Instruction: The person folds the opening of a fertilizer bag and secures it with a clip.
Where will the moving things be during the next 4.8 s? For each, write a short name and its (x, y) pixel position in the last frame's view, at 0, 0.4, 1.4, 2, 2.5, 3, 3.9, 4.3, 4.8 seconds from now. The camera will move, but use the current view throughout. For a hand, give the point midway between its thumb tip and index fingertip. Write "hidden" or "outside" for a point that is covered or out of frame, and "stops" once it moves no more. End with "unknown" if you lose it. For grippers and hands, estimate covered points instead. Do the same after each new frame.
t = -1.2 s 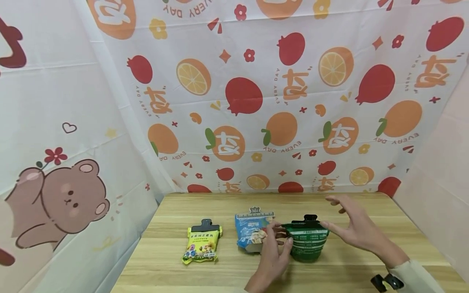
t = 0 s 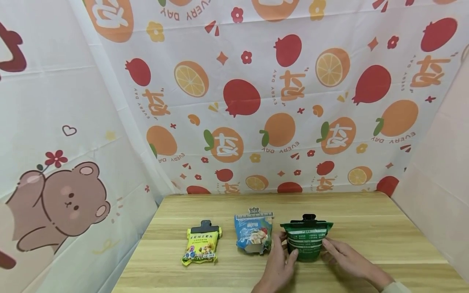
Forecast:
green fertilizer bag with black clip: (306, 239) (306, 238) (305, 231) (307, 227) (307, 226) (307, 226) (307, 227) (307, 229) (307, 231)
left hand: (281, 241) (283, 241) (283, 232) (285, 229) stops
right hand: (309, 240) (309, 241) (310, 239) (309, 236) (307, 228) (306, 228) (307, 232) stops

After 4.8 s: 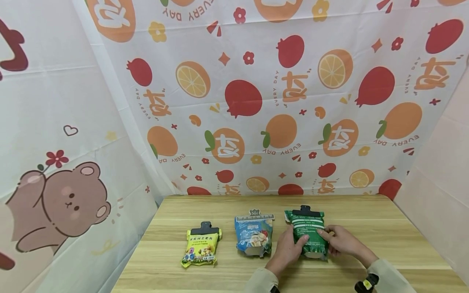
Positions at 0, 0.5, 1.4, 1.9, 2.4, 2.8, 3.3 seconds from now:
left hand: (289, 230) (290, 231) (291, 230) (291, 230) (292, 230) (294, 230) (284, 222)
right hand: (307, 236) (307, 236) (310, 240) (312, 240) (313, 240) (316, 239) (326, 221)

